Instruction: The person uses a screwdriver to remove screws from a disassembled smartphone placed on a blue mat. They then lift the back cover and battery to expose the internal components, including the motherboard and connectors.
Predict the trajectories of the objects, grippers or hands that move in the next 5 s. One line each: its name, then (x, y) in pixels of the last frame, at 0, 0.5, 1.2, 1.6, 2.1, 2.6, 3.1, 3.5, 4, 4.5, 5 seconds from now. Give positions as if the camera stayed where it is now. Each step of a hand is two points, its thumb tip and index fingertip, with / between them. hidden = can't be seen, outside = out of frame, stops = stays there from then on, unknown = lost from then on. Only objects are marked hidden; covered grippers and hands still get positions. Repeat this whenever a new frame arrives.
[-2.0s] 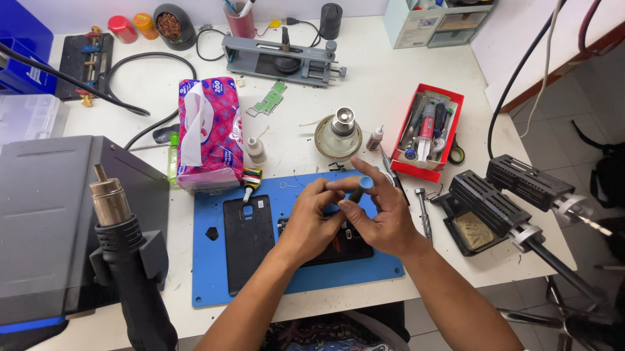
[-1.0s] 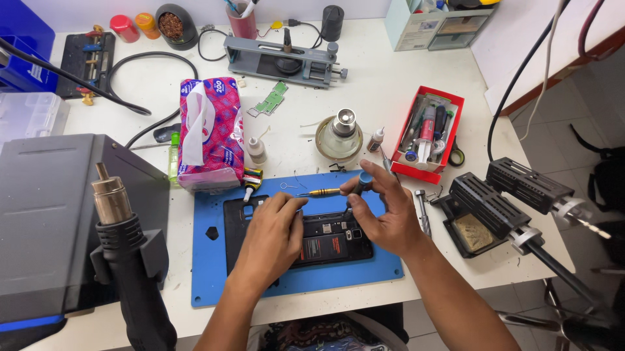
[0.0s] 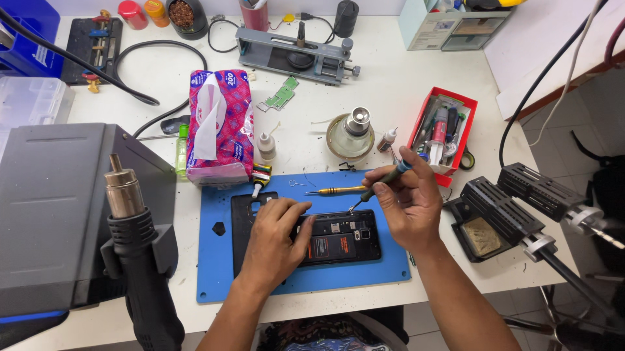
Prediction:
dark precision screwdriver with blue cap: (379, 185) (379, 183) (377, 177) (375, 178) (379, 177) (388, 214) (386, 235) (381, 236) (379, 234) (388, 232) (377, 200)
left hand: (311, 216)/(312, 205) (311, 217)/(311, 208) (310, 216)/(312, 207) (311, 219)/(312, 209) (310, 218)/(311, 208) (317, 225)/(316, 212) (336, 276)/(320, 213) (335, 268)/(320, 205) (336, 267)/(318, 203) (337, 268)/(318, 203) (310, 233)/(309, 196)
right hand: (377, 187)/(401, 147) (375, 183)/(395, 146) (370, 173)/(388, 140) (369, 171)/(390, 142) (372, 172)/(393, 139) (386, 220)/(410, 205) (383, 246)/(402, 250) (384, 249)/(389, 245) (385, 248)/(385, 245) (391, 241)/(397, 225) (375, 192)/(390, 168)

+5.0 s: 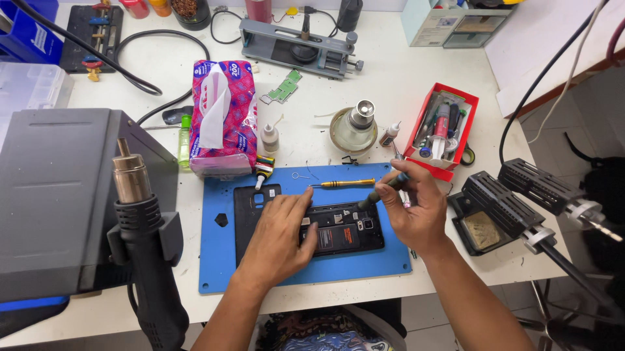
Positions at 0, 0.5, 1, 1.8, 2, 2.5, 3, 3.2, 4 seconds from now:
dark precision screwdriver with blue cap: (381, 193) (363, 191) (343, 189) stops
left hand: (313, 226)/(313, 189) (295, 210)/(305, 185) (290, 210)/(302, 185) (275, 197)/(283, 178) (267, 193)/(273, 176) (288, 196)/(289, 192) (287, 218)/(290, 209) (288, 218)/(292, 210) (336, 207)/(340, 193)
right hand: (379, 185)/(394, 161) (365, 183)/(378, 163) (331, 185)/(330, 162) (350, 184)/(343, 156) (346, 188)/(345, 161) (351, 188)/(346, 162) (346, 188)/(344, 162) (344, 190)/(344, 161) (346, 192)/(343, 168)

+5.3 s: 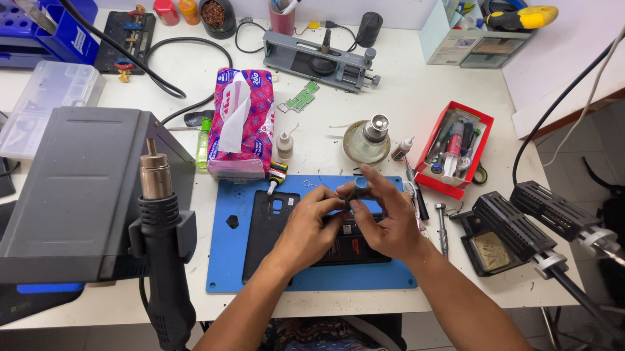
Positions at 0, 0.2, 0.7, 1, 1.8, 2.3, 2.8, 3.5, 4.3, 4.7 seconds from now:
dark precision screwdriver with blue cap: (355, 193) (357, 199) (361, 198) (361, 199) (357, 198) (356, 195) (368, 188) (365, 190) (354, 194) (346, 198)
left hand: (346, 214)/(348, 216) (347, 212)/(344, 214) (308, 189)/(311, 183) (314, 194)/(308, 210) (310, 188)/(312, 207) (320, 196)/(320, 198) (334, 218)/(332, 207) (334, 209)/(336, 210) (305, 190)/(311, 190) (302, 190)/(307, 189)
right hand: (353, 204)/(364, 165) (346, 208)/(364, 165) (358, 201)/(367, 168) (358, 202)/(367, 168) (361, 203)/(366, 166) (356, 201)/(367, 162) (374, 185)/(396, 148) (367, 190)/(388, 152) (355, 196)/(372, 160) (350, 199)/(361, 166)

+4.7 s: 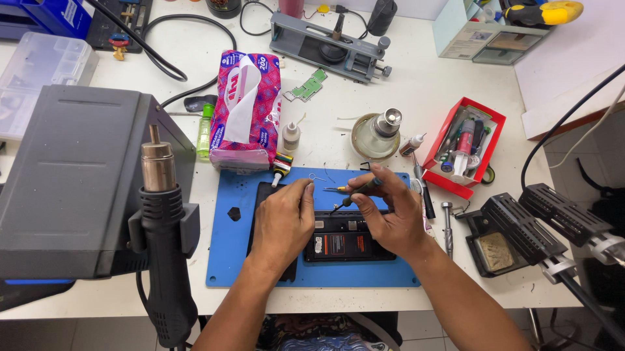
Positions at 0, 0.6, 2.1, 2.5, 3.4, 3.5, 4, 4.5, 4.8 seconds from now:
dark precision screwdriver with blue cap: (355, 195) (339, 200) (353, 198) (351, 202) stops
left hand: (309, 184)/(313, 183) (304, 183)/(311, 178) (318, 185)/(313, 184) (318, 187)/(312, 182) (310, 197)/(316, 170) (310, 197)/(318, 175) (311, 192)/(308, 196) (318, 189)/(316, 187) (323, 194)/(319, 187)
right hand: (359, 196)/(373, 163) (331, 204)/(332, 177) (357, 197)/(363, 163) (354, 202)/(356, 171) (349, 202)/(356, 171) (352, 203)/(352, 173) (357, 201)/(360, 174) (356, 204)/(356, 176) (352, 205)/(351, 174)

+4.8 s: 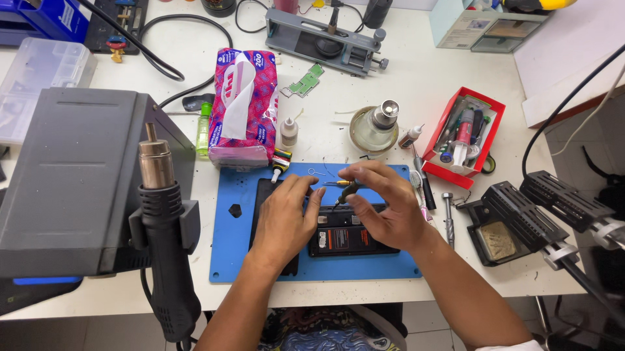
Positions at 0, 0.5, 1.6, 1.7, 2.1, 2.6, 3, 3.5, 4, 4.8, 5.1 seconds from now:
dark precision screwdriver with blue cap: (346, 193) (342, 193) (342, 191) (342, 193) (338, 198) (348, 186) (359, 179) (352, 182) (347, 191) (371, 172) (367, 174)
left hand: (322, 188)/(318, 181) (322, 190)/(321, 182) (323, 191)/(323, 185) (323, 190)/(323, 185) (323, 192)/(325, 187) (323, 192)/(324, 186) (323, 196)/(326, 188) (322, 194)/(325, 186) (323, 194)/(325, 187) (330, 211)/(328, 207) (329, 210)/(323, 209)
right hand: (350, 197)/(348, 166) (344, 190)/(338, 165) (347, 189)/(340, 158) (340, 198)/(334, 167) (339, 202)/(328, 177) (343, 196)/(349, 150) (358, 184)/(374, 137) (352, 188)/(362, 143) (349, 196)/(351, 162) (372, 170)/(393, 131) (366, 172)/(385, 132)

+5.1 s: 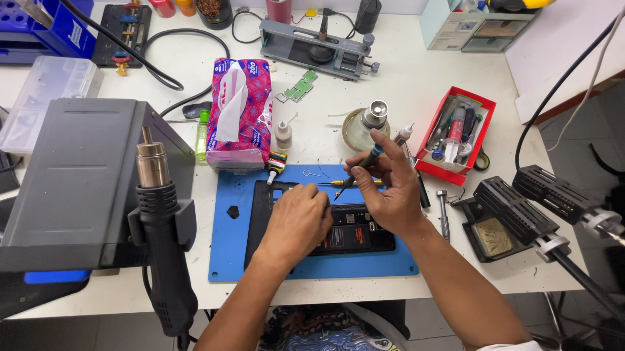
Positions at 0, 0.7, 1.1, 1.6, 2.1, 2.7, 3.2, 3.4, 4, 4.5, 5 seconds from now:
dark precision screwdriver with blue cap: (357, 173) (359, 172) (358, 173) (355, 176) (325, 189) (313, 192) (307, 196) (306, 198) (315, 188) (307, 186) (311, 185)
left hand: (325, 210)/(320, 210) (317, 216)/(317, 212) (328, 199)/(330, 202) (317, 194)/(322, 191) (296, 198)/(303, 186) (291, 200)/(301, 185) (310, 205)/(321, 194) (311, 202)/(314, 200) (310, 204)/(315, 207) (310, 199)/(309, 208) (313, 204)/(315, 207)
right hand: (357, 171)/(374, 131) (360, 168)/(377, 128) (355, 169)/(373, 129) (352, 174)/(370, 133) (322, 194)/(333, 154) (300, 201)/(297, 166) (310, 192)/(287, 184) (303, 201)/(289, 182) (305, 195)/(295, 169) (302, 197)/(295, 155) (304, 195)/(300, 152)

